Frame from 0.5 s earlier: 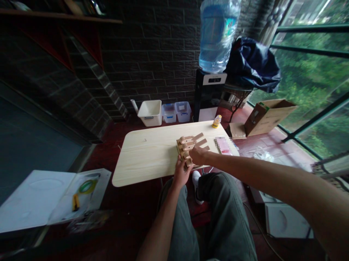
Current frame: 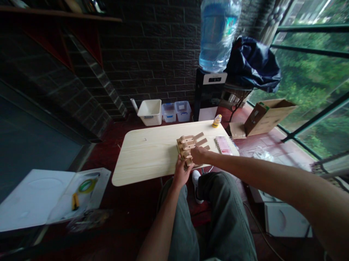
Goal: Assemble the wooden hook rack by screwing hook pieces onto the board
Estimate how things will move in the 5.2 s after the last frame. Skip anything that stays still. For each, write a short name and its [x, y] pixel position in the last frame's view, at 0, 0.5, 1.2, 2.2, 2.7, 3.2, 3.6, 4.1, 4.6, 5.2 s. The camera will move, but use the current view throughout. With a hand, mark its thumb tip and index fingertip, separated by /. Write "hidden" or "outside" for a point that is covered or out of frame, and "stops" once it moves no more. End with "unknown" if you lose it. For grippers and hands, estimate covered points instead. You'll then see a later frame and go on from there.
yellow and black screwdriver: hidden hidden [219, 152] [212, 155] [215, 150] [207, 148] [209, 151] stops
small metal screw: [145, 139] [145, 139] [145, 139] [145, 139] [145, 139] [145, 139] [144, 136] [175, 124] [203, 160] [206, 159]
left hand: [192, 165]/[190, 157] [191, 165]/[189, 158] [193, 166]/[190, 161] [186, 165]/[179, 158] [142, 127]/[141, 127] [143, 137]/[140, 136] [146, 137]/[144, 135] [173, 124]/[171, 123] [202, 163]/[201, 161] [203, 160]/[201, 157]

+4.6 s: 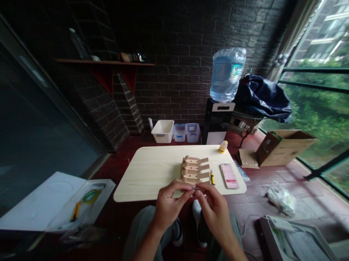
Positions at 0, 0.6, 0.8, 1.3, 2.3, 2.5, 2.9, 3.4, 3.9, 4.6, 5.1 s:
small metal screw: [195, 188] [197, 188] [198, 188] [196, 189] [198, 197] [198, 191] [200, 187] [202, 179] [194, 171] [193, 168] [191, 169]
left hand: [192, 191]/[192, 189] [193, 188]/[193, 185] [195, 188]/[195, 187] [193, 190]/[193, 190] [191, 193]/[195, 194] [196, 188]/[198, 187] [195, 182]/[198, 183] [201, 179]/[203, 176] [195, 173]/[195, 170] [192, 167]/[194, 165] [189, 167]/[192, 164]
right hand: [198, 193]/[194, 186] [203, 194]/[202, 190] [202, 195]/[200, 191] [201, 198]/[198, 197] [200, 206]/[198, 197] [202, 196]/[199, 188] [202, 194]/[201, 189] [207, 181]/[202, 175] [213, 184]/[215, 178] [202, 180]/[202, 177] [202, 179]/[202, 176]

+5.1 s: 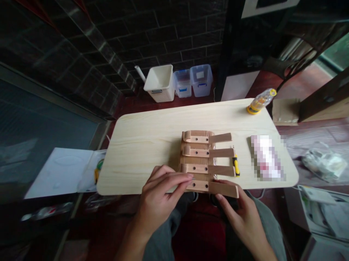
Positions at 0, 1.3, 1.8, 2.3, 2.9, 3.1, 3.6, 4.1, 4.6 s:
wooden hook rack: [203, 162] [200, 176] [201, 205] [211, 208] [223, 212] [222, 213] [221, 211] [223, 210] [224, 212]
small metal screw: [193, 177] [163, 204] [184, 257] hidden hidden hidden hidden hidden hidden
left hand: [187, 182]/[194, 180] [153, 212]/[155, 205] outside/[184, 259] [212, 218]/[215, 216] [217, 220]/[219, 221] [219, 222]/[220, 224] [217, 219]/[217, 222] stops
right hand: [219, 197]/[219, 183] [221, 208]/[220, 192] [225, 229]/[222, 206] [232, 234]/[225, 209] [237, 238]/[229, 211] [240, 240]/[230, 211] [237, 239]/[229, 209] stops

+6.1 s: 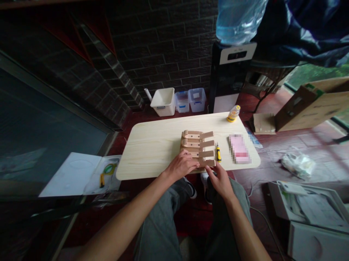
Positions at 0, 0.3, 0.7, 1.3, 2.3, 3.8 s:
yellow and black screwdriver: [218, 152] [218, 152] [218, 152] [218, 152] [218, 152] [207, 165]
left hand: [198, 166]/[199, 167] [198, 165]/[200, 165] [197, 165]/[199, 166] [197, 165]/[199, 165] [183, 163]/[184, 159] [188, 181]/[189, 174]
right hand: [207, 168]/[205, 163] [207, 167]/[205, 161] [206, 167]/[205, 163] [206, 167]/[205, 162] [223, 163]/[220, 162] [206, 181]/[203, 176]

